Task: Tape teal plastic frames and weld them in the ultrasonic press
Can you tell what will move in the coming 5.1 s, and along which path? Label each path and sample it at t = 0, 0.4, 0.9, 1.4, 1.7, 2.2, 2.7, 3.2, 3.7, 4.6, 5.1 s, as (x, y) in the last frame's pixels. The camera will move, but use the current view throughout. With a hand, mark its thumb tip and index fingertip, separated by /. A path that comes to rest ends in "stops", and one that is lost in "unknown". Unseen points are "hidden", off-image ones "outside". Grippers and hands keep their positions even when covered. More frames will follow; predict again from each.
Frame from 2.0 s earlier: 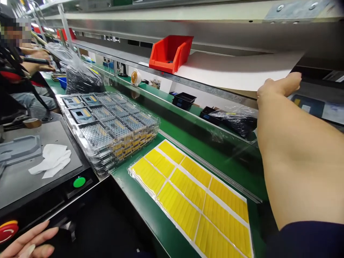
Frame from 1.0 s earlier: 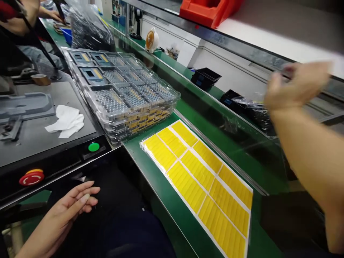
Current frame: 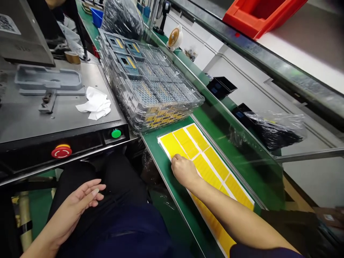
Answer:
clear bag of yellow tape strips: (172, 147) (172, 147) (172, 147) (173, 148) (174, 149) (184, 145) (189, 147) (196, 149) (194, 150) (167, 163) (168, 171)
left hand: (98, 188)/(101, 181) (93, 193)/(96, 184) (94, 193)/(97, 184) (95, 193)/(98, 184) (94, 193)/(96, 185) (147, 165)/(145, 156) (188, 131)/(184, 123) (199, 138)/(199, 140) (192, 137)/(192, 138) (174, 136)/(167, 137) (171, 153)/(170, 151)
right hand: (175, 162)/(175, 164) (176, 163)/(177, 168) (176, 167)/(179, 172) (178, 168)/(177, 172) (183, 163)/(183, 166) (203, 151)/(202, 154) (213, 153)/(209, 155) (220, 150)/(216, 153) (224, 152)/(222, 156) (200, 146)/(197, 143) (188, 140)/(192, 143)

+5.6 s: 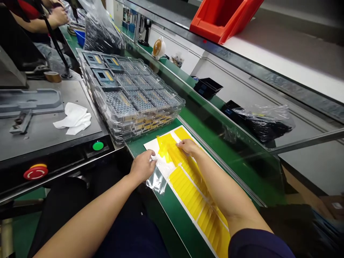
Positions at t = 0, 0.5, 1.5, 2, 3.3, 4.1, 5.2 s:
clear bag of yellow tape strips: (157, 179) (157, 180) (164, 174) hidden (152, 170) stops
clear bag of yellow tape strips: (172, 147) (179, 144) (185, 147) (191, 144) hidden hidden hidden
left hand: (155, 159)/(155, 156) (154, 160)/(155, 156) (173, 151)/(175, 134) (179, 139)/(182, 137) (149, 156)/(147, 158) stops
right hand: (175, 144)/(180, 147) (189, 138)/(191, 141) (195, 131)/(198, 137) (200, 131)/(198, 131) (190, 141)/(192, 140) (190, 137)/(192, 140) (182, 145)/(181, 143)

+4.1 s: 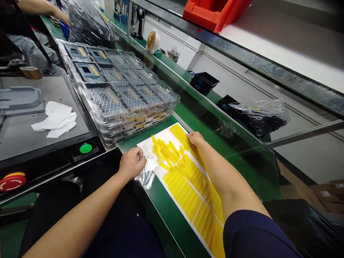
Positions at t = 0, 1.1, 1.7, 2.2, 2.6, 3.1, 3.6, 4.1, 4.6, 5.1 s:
clear bag of yellow tape strips: (146, 173) (147, 173) (146, 174) (146, 173) (147, 174) (145, 175) (145, 175) (146, 175) (145, 173) (147, 197)
clear bag of yellow tape strips: (181, 135) (177, 132) (175, 131) (179, 139) (183, 130) (186, 133) (190, 135) (193, 139) (192, 139) (179, 202)
left hand: (143, 157)/(141, 159) (143, 158)/(141, 160) (142, 158)/(141, 160) (142, 158)/(141, 160) (142, 158)/(141, 160) (143, 158)/(141, 160) (143, 158)/(141, 160) (143, 157)/(141, 160) (142, 156)/(142, 154) (155, 167)/(155, 142)
right hand: (186, 135)/(188, 138) (178, 143)/(177, 141) (179, 140)/(178, 140) (194, 129)/(191, 130) (197, 128)/(193, 128) (199, 128)/(196, 128) (201, 126)/(197, 125) (200, 127)/(194, 127) (197, 129)/(191, 128) (163, 168)/(153, 159)

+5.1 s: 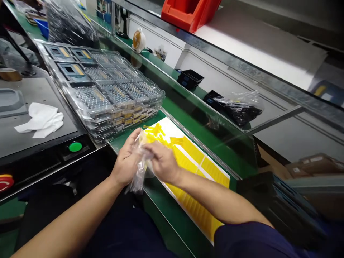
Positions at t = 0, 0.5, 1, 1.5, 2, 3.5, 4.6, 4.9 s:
clear bag of yellow tape strips: (137, 179) (99, 221) (93, 227) (93, 227) (93, 229) (95, 227) stops
clear bag of yellow tape strips: (192, 150) (192, 150) (188, 147) (190, 149) (184, 142) (181, 129) (191, 139) (180, 129)
left hand: (142, 153)/(141, 132) (103, 193)/(103, 189) (100, 200)/(101, 200) (100, 199)/(102, 201) stops
right hand: (149, 153)/(140, 147) (188, 154)/(188, 154) (191, 158)/(191, 158) (201, 145)/(200, 145) (192, 135)/(192, 137) (188, 122)/(185, 120) (187, 130)/(184, 129) (187, 127)/(183, 126)

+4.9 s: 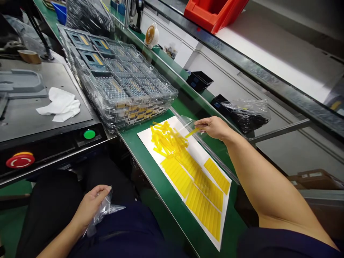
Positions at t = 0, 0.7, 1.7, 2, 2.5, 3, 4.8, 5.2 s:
clear bag of yellow tape strips: (105, 211) (105, 211) (109, 209) (111, 207) (112, 205) (110, 207) (134, 187) (133, 185)
clear bag of yellow tape strips: (190, 128) (192, 131) (192, 131) (186, 131) (191, 123) (199, 120) (150, 153) (152, 153)
left hand: (111, 187)/(111, 190) (112, 185)/(111, 189) (117, 185)/(115, 189) (118, 184)/(116, 188) (119, 183)/(116, 188) (118, 184)/(116, 188) (142, 155)/(146, 159) (137, 152)/(143, 159)
right hand: (198, 127)/(194, 126) (191, 125)/(196, 126) (200, 128)/(199, 128) (195, 127)/(194, 128) (199, 121)/(199, 123) (200, 118)/(200, 123) unknown

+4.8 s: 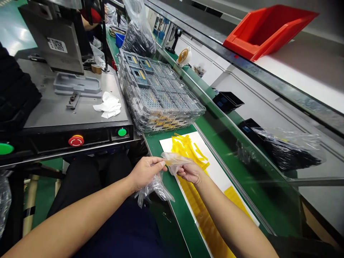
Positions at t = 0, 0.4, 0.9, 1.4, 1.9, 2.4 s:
left hand: (167, 161)/(168, 166) (163, 157)/(165, 166) (162, 158)/(164, 165) (162, 163)/(165, 163) (163, 166)/(166, 166) (162, 167)/(165, 168)

